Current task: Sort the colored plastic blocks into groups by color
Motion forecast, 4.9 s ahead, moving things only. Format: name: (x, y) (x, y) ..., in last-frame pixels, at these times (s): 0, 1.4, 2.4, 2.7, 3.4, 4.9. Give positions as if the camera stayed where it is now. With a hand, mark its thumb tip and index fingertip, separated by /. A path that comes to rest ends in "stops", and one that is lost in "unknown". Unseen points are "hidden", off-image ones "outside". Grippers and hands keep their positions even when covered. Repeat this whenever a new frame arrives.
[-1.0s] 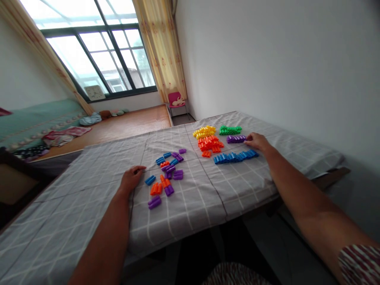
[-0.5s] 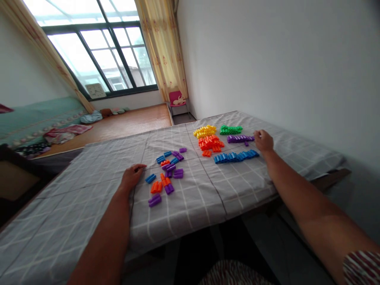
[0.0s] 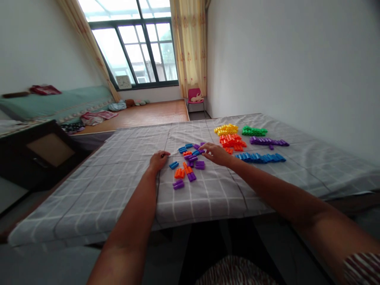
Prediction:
purple block: (201, 151) (276, 148) stops
purple block: (199, 149) (199, 149) (200, 149) (206, 150) (264, 143) (265, 146)
right hand: (204, 154)/(200, 150) (278, 146)/(281, 147) (202, 153)/(201, 149) (207, 154)/(206, 150) (261, 147)/(263, 145) (207, 149)/(202, 143)

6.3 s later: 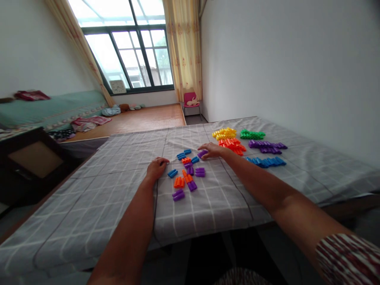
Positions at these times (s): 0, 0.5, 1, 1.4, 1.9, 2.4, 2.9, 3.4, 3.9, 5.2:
purple block: (204, 152) (206, 155) (209, 155) (265, 125) (287, 137) (294, 143) (294, 143) (294, 143) hidden hidden
purple block: (201, 155) (202, 159) (203, 163) (203, 163) (203, 163) (203, 163) (203, 164) (239, 136) (287, 145) hidden
right hand: (204, 159)/(199, 151) (206, 161)/(199, 153) (207, 161)/(201, 156) (250, 133)/(252, 128) (272, 142)/(271, 139) (282, 137)/(280, 133) (208, 165)/(201, 165) (237, 141)/(234, 136) (280, 149)/(282, 148) (272, 138)/(269, 136)

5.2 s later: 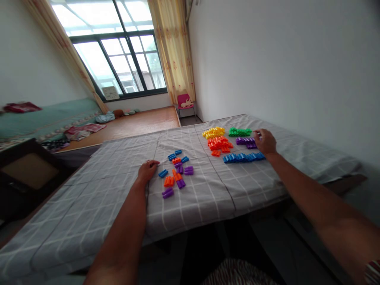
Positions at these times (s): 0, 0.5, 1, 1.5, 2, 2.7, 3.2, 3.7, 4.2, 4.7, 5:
wide purple block: (189, 170) (189, 170) (245, 131) (260, 140) hidden hidden hidden hidden hidden hidden hidden
purple block: (178, 165) (178, 165) (178, 165) (178, 165) (178, 165) (181, 168) (189, 162) (242, 132) (266, 141) (268, 141) (263, 142)
right hand: (254, 134)/(252, 133) (189, 175)/(185, 168) (246, 131)/(247, 129) (256, 140)/(257, 139) (252, 132)/(250, 131) (184, 164)/(181, 167) (189, 167)/(186, 164) (240, 136)/(238, 132) (265, 145)/(262, 140) (268, 144)/(264, 140) (268, 137)/(263, 132)

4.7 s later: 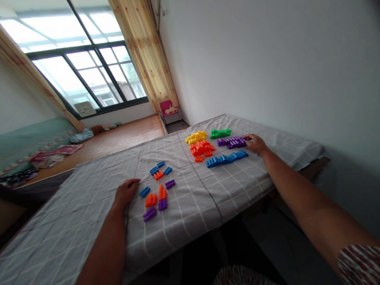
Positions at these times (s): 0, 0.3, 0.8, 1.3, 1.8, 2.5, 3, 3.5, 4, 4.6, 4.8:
purple block: (170, 184) (170, 184) (168, 185) (176, 172) (247, 131) hidden hidden hidden hidden hidden hidden
blue block: (168, 170) (168, 170) (168, 170) (168, 170) (168, 170) (168, 170) (167, 173) (183, 180) (206, 164) (206, 168) (206, 168)
right hand: (248, 142)/(243, 139) (245, 136)/(241, 131) (168, 191)/(166, 186) (180, 174)/(174, 171) (241, 134)/(239, 130) (237, 135)/(233, 130) (171, 174)/(164, 172) (186, 186)/(181, 179) (203, 169)/(205, 163) (204, 169)/(201, 162) (196, 165)/(195, 161)

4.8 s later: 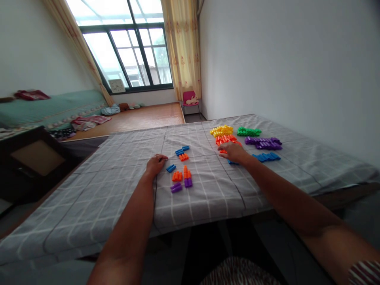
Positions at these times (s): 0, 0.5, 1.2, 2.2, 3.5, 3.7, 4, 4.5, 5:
wide orange block: (184, 157) (184, 157) (194, 157) (235, 149) hidden hidden hidden hidden hidden
orange block: (188, 174) (188, 174) (188, 174) (188, 174) (187, 159) (186, 158) (180, 156) (191, 160) (198, 160)
single orange peg block: (186, 169) (186, 169) (186, 169) (186, 169) (182, 158) (181, 157) (183, 158) (186, 158) (189, 159)
purple block: (188, 183) (188, 183) (188, 183) (188, 183) (193, 159) (192, 158) stops
left hand: (163, 161)/(167, 159) (165, 161)/(169, 160) (163, 161)/(168, 159) (163, 160)/(167, 159) (179, 156)/(181, 153) (184, 159)/(184, 158) (179, 156)/(179, 155) (180, 157)/(181, 156) (174, 157)/(175, 157)
right hand: (221, 155)/(220, 152) (224, 149)/(223, 150) (198, 159)/(195, 156) (202, 163)/(198, 162) (189, 162)/(183, 149) (188, 160)/(185, 150) (193, 154)/(190, 154) (192, 155)/(189, 156) (199, 152)/(198, 151)

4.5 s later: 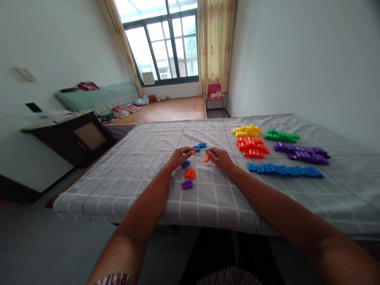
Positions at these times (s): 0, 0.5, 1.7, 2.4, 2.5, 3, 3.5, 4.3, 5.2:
orange block: (207, 158) (214, 159) (263, 148) hidden hidden hidden hidden hidden hidden
single orange peg block: (201, 156) (204, 157) (204, 157) (204, 157) (204, 157) (204, 157) (204, 157) (218, 155) hidden
wide orange block: (189, 173) (189, 173) (189, 173) (190, 172) (190, 171) (228, 146) (255, 147) hidden hidden
left hand: (195, 154)/(196, 152) (189, 152)/(191, 152) stops
right hand: (207, 153)/(204, 154) (217, 150)/(215, 150) (263, 153)/(258, 146) (190, 173)/(190, 168) (190, 177)/(188, 170) (227, 151)/(226, 143) (248, 149)/(248, 143) (219, 157)/(214, 155) (210, 160)/(204, 159)

